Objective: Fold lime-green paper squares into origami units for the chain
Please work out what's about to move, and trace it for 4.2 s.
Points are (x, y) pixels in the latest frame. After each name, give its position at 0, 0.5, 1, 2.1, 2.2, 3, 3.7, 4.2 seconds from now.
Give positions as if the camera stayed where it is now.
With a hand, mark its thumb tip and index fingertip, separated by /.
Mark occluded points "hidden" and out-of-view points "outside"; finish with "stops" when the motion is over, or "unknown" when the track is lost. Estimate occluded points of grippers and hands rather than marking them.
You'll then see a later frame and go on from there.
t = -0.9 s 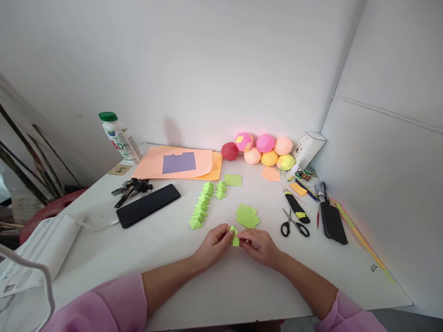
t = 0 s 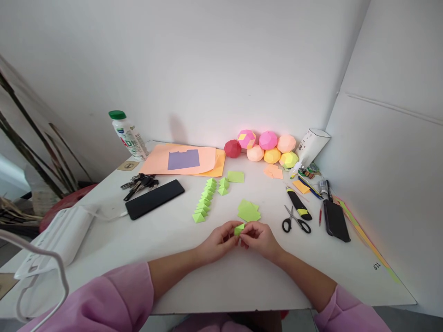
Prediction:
lime-green folded origami unit: (239, 230) (241, 232) (241, 231) (239, 228) (246, 219) (222, 190) (223, 195) (223, 195)
left hand: (239, 236)/(245, 227) (239, 240)/(246, 228) (239, 233)/(242, 224) (233, 223)/(235, 226) (232, 223)/(237, 223) (244, 257)/(251, 248) stops
right hand: (241, 236)/(244, 236) (242, 240)/(242, 226) (245, 238)/(240, 227) (247, 227)/(247, 230) (255, 220)/(255, 221) (225, 193)/(225, 193) (247, 224)/(245, 213) (252, 224)/(247, 220)

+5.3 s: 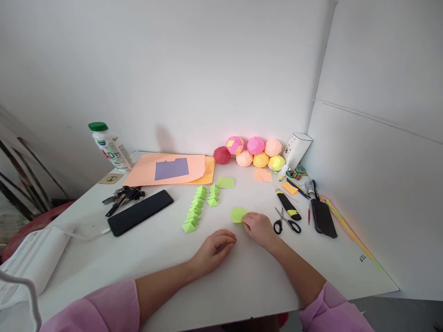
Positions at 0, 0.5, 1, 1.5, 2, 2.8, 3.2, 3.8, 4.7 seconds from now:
lime-green paper square: hidden (237, 219) (230, 228) (228, 228) (229, 226) (229, 228) (229, 229) (228, 231) (229, 232)
left hand: (232, 244)/(237, 246) (226, 230)/(232, 224) (225, 229)/(227, 225) (228, 226)/(227, 229) (229, 231)/(228, 234) (230, 232)/(228, 237) (230, 231)/(228, 239) (233, 236)/(230, 241) (233, 238)/(226, 243)

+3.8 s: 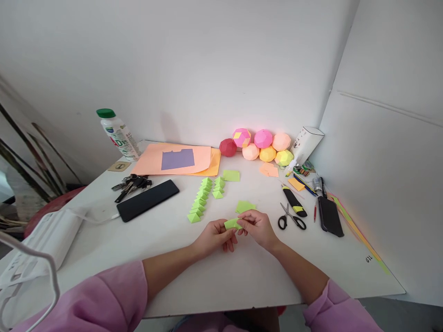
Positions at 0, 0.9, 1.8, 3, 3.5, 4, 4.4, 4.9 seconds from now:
left hand: (238, 229)/(234, 234) (237, 231)/(230, 235) (237, 232)/(232, 236) (230, 219)/(235, 218) (235, 227)/(234, 215) (235, 226)/(235, 215) (235, 225)/(236, 219) (235, 223)/(235, 231)
right hand: (239, 221)/(239, 220) (238, 231)/(233, 217) (237, 231)/(234, 220) (239, 224)/(232, 221) (239, 227)/(233, 220) (239, 228)/(233, 220) (240, 223)/(234, 220) (242, 222)/(239, 219)

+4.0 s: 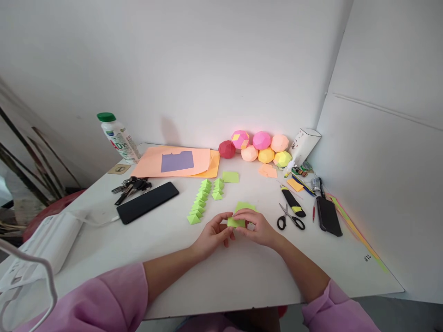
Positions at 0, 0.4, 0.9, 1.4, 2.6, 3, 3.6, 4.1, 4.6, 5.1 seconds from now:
left hand: (235, 227)/(234, 216) (234, 225)/(236, 220) (235, 223)/(234, 231) (231, 219)/(230, 229) (235, 226)/(234, 232) (236, 227)/(233, 235) (236, 231)/(231, 238) (236, 228)/(231, 234) (235, 229)/(230, 234) (231, 222)/(223, 220)
right hand: (238, 229)/(233, 221) (240, 224)/(233, 221) (242, 222)/(239, 220) (236, 233)/(234, 230) (238, 225)/(236, 225) (237, 227)/(237, 213) (239, 235)/(231, 216) (237, 231)/(232, 217) (244, 231)/(237, 221) (242, 229)/(236, 212)

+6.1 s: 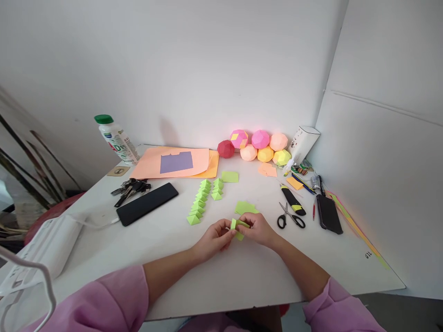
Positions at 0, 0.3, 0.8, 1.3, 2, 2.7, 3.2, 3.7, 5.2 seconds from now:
lime-green paper square: (237, 229) (237, 231) (236, 230) (234, 228) (235, 229) (235, 229) (234, 230) (238, 233) (238, 239)
left hand: (236, 229)/(234, 232) (232, 225)/(227, 223) (232, 232)/(239, 219) (233, 231)/(240, 221) (234, 232)/(241, 229) (234, 230)/(237, 233) (235, 231)/(234, 232) (234, 228)/(232, 227) (234, 230)/(230, 234)
right hand: (237, 228)/(242, 230) (237, 229)/(244, 232) (237, 229)/(243, 232) (237, 228)/(237, 228) (237, 227)/(236, 226) (237, 227)/(237, 228) (236, 231)/(232, 225) (238, 225)/(235, 227) (236, 230)/(236, 235)

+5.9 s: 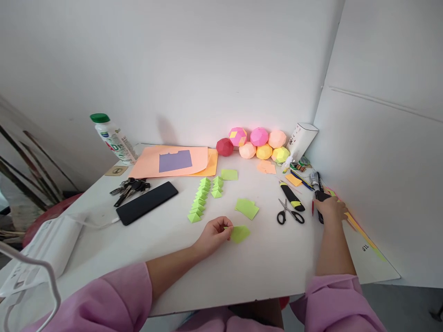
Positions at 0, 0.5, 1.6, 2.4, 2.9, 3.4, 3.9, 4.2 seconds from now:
lime-green paper square: (239, 234) (240, 235) (242, 228) (242, 229) (237, 230) (234, 232) (234, 226) (234, 225)
left hand: (234, 228)/(231, 230) (234, 229)/(231, 231) (229, 220)/(226, 225) (230, 219)/(228, 221) (232, 221)/(228, 216) (232, 224)/(233, 219) stops
right hand: (314, 196)/(331, 196) (314, 203)/(335, 202) (242, 223)/(244, 227) (241, 222)/(240, 227) (239, 221)/(237, 220) (236, 229)/(238, 228) (237, 225)/(242, 226) (238, 225)/(242, 225)

